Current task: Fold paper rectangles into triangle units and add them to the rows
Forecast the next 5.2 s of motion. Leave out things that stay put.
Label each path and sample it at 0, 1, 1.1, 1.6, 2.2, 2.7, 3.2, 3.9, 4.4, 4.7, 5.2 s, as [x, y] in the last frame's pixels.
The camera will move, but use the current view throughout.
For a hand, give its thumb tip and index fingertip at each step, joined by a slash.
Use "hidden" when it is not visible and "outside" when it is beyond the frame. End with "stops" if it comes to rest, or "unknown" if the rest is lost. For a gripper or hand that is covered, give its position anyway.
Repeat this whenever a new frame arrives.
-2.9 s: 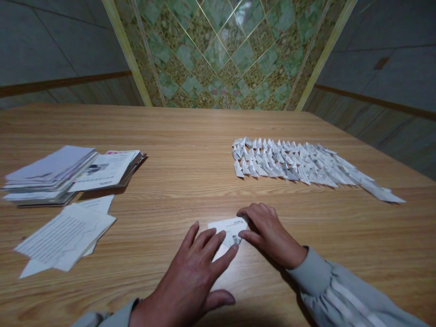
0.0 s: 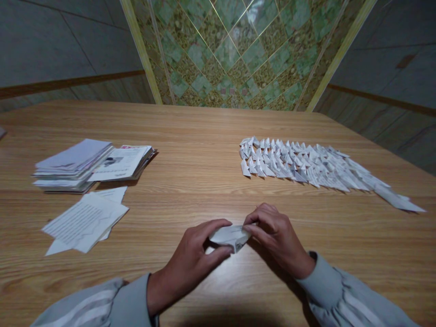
folded printed white paper: [230, 237] [228, 227] [227, 226] [232, 233] [232, 235] [228, 230] [233, 243] stops
left hand: [227, 245]/[230, 226] [233, 241]/[233, 245] [232, 239]/[233, 247] [233, 250]/[231, 263] [233, 250]/[228, 266] [233, 244]/[232, 255] [228, 240]/[237, 221] [225, 231]/[224, 233] [227, 235]/[233, 232] [226, 241]/[231, 237] [227, 244]/[237, 236]
right hand: [243, 223]/[246, 229] [237, 234]/[237, 231] [240, 230]/[236, 223] [238, 236]/[232, 227] [237, 237]/[234, 231] [236, 233]/[238, 233] [236, 240]/[239, 243] [243, 235]/[243, 235] [244, 238]/[240, 237] [241, 242]/[238, 238] [250, 246]/[237, 236]

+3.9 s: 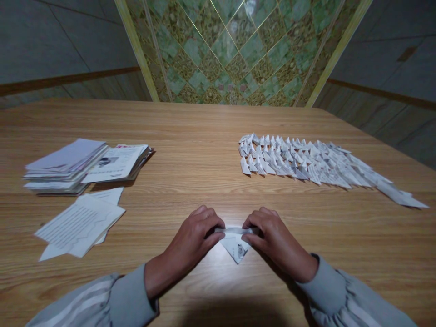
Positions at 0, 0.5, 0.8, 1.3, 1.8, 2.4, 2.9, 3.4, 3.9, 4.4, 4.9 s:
folded printed white paper: [235, 243] [236, 243] [235, 242] [236, 242] [236, 240] [234, 240] [234, 248] [234, 228] [231, 227] [231, 224] [231, 224]
left hand: [224, 232]/[224, 233] [226, 235]/[233, 232] [226, 241]/[231, 237] [227, 244]/[237, 236] [212, 244]/[223, 238] [225, 232]/[226, 229] [226, 240]/[225, 238] [227, 231]/[229, 234] [225, 240]/[222, 241] [223, 231]/[217, 235] [222, 229]/[214, 232]
right hand: [243, 235]/[243, 234] [244, 238]/[240, 237] [241, 242]/[238, 238] [251, 247]/[237, 236] [265, 250]/[252, 237] [244, 234]/[246, 232] [241, 246]/[241, 237] [241, 224]/[242, 232] [237, 235]/[240, 238] [242, 230]/[244, 235] [246, 227]/[249, 233]

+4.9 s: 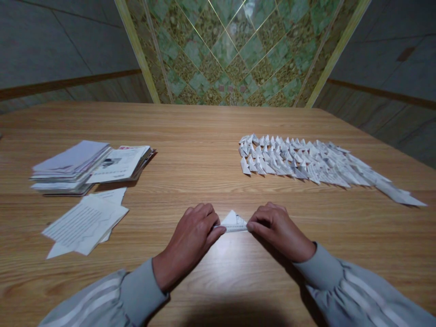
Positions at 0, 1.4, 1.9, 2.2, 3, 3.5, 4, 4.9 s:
left hand: [223, 228]/[216, 230] [223, 228]/[217, 227] [230, 233]/[234, 228] [228, 225]/[229, 227] [229, 218]/[227, 221] [227, 221]/[226, 223] [224, 219]/[224, 222] [220, 215]/[221, 213]
right hand: [246, 225]/[250, 231] [236, 226]/[244, 222] [249, 224]/[250, 222] [237, 230]/[236, 224] [232, 219]/[234, 220] [244, 218]/[252, 220] [254, 217]/[263, 222] [247, 223]/[247, 226]

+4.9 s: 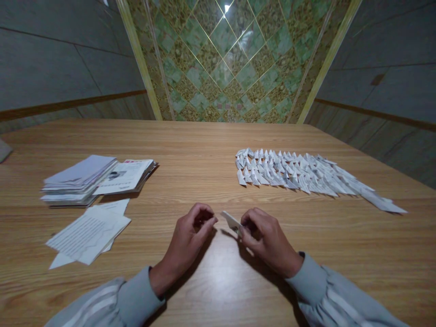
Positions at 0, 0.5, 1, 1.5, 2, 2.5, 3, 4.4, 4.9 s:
folded printed white paper: [233, 223] [226, 229] [232, 244] [230, 237] [225, 236] [224, 237] [226, 249] [232, 248] [234, 244]
left hand: [217, 222]/[218, 221] [232, 235]/[228, 231] [235, 243]/[231, 239] [227, 237]/[227, 221] [227, 242]/[230, 221] [221, 234]/[222, 233] [226, 243]/[232, 248] [230, 235]/[229, 242] [226, 233]/[227, 234]
right hand: [243, 230]/[242, 233] [230, 241]/[227, 236] [230, 234]/[231, 230] [239, 236]/[232, 225] [234, 236]/[226, 231] [234, 238]/[228, 241] [230, 232]/[230, 232] [234, 229]/[238, 239] [237, 226]/[241, 236]

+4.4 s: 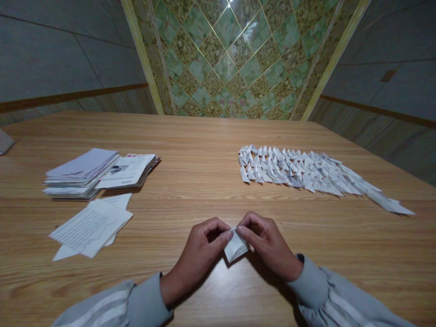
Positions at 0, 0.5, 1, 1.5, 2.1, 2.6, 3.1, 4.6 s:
folded printed white paper: [236, 245] [237, 242] [237, 240] [237, 237] [236, 237] [240, 245] [237, 229] [237, 232]
left hand: [233, 232]/[232, 240] [230, 231]/[230, 231] [231, 232]/[232, 234] [228, 227]/[229, 230] [229, 226]/[229, 232] [232, 231]/[232, 243] [235, 236]/[230, 230] [230, 234]/[228, 225]
right hand: [237, 227]/[241, 236] [241, 224]/[244, 234] [243, 223]/[246, 232] [243, 222]/[246, 230] [242, 223]/[246, 233] [237, 227]/[243, 238] [245, 218]/[247, 227] [236, 230]/[239, 235]

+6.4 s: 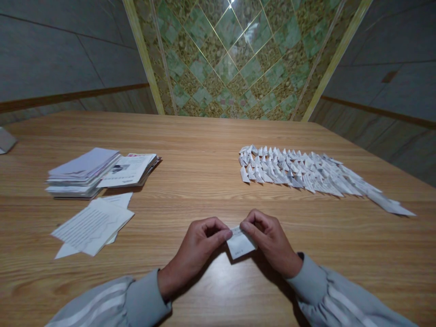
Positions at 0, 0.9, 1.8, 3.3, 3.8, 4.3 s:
folded printed white paper: [240, 243] [231, 228] [236, 221] [233, 234] stops
left hand: [232, 232]/[230, 241] [227, 222]/[228, 232] [226, 223]/[230, 215] [228, 239]/[225, 239] [224, 234]/[223, 239] [221, 229]/[219, 234]
right hand: [241, 223]/[246, 235] [241, 223]/[245, 235] [244, 222]/[246, 226] [237, 231]/[239, 235] [233, 234]/[231, 233] [233, 228]/[235, 229]

